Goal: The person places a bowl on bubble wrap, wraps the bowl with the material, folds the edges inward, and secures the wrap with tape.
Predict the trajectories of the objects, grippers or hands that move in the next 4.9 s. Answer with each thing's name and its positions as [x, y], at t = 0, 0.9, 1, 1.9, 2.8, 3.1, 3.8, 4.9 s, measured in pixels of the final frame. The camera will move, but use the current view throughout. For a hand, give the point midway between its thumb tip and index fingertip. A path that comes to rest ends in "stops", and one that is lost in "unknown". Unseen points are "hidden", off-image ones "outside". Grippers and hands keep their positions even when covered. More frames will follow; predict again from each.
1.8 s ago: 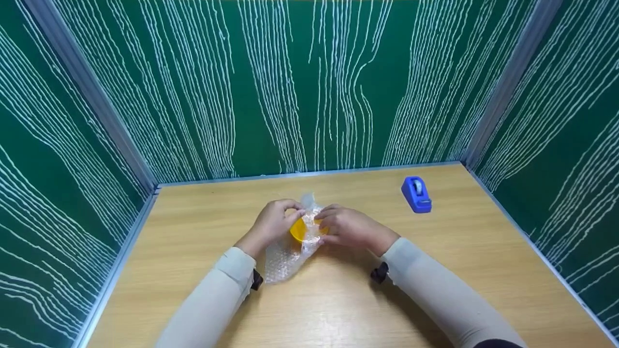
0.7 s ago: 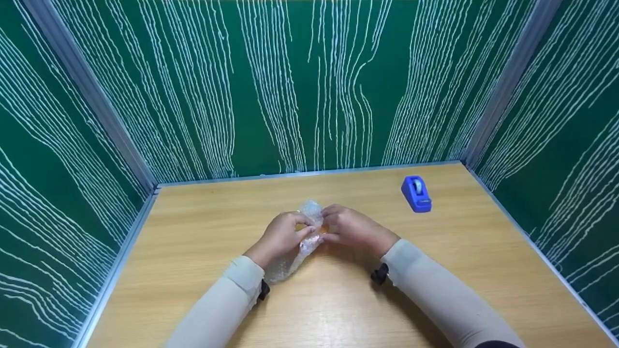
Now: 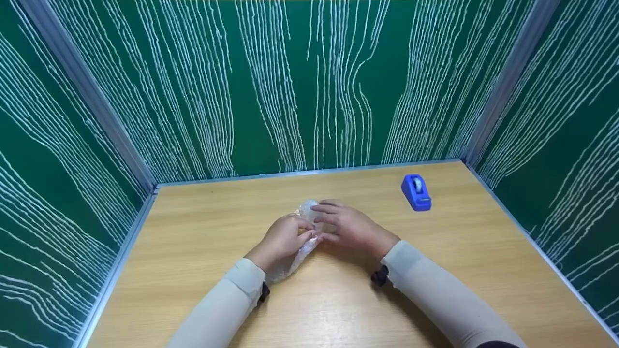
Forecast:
clear bubble wrap sheet: [306, 243] [305, 243] [305, 243] [295, 242] [296, 241] [297, 239] [304, 232] [306, 228]
left hand: [329, 231] [328, 231] [325, 232] [289, 259] [286, 271] [286, 260] [302, 238] [314, 219]

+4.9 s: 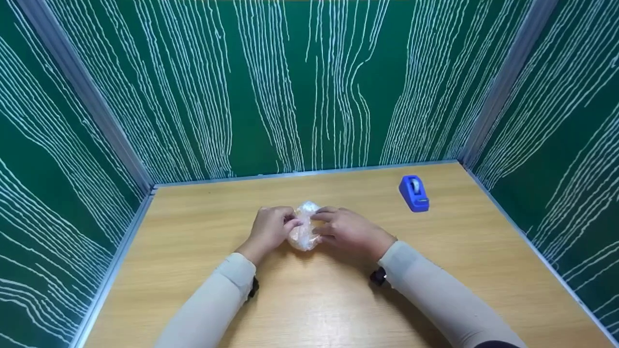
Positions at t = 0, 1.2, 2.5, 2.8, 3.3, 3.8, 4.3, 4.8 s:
left hand: [312, 219] [316, 220] [294, 219] [305, 224] [319, 236] stops
right hand: [328, 235] [322, 233] [325, 236] [324, 235] [327, 227] [364, 197] [422, 176] [436, 188]

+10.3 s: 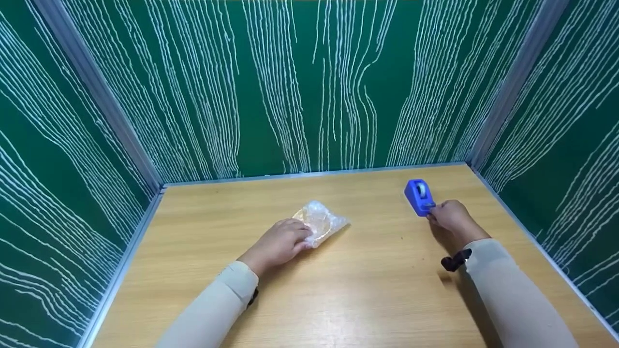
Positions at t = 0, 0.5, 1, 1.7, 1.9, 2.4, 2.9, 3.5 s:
strip of clear tape: [429, 210] [430, 213] [418, 202] [328, 215] [317, 220] hidden hidden hidden
right hand: [448, 209] [446, 212] [429, 202] [345, 217] [332, 222] stops

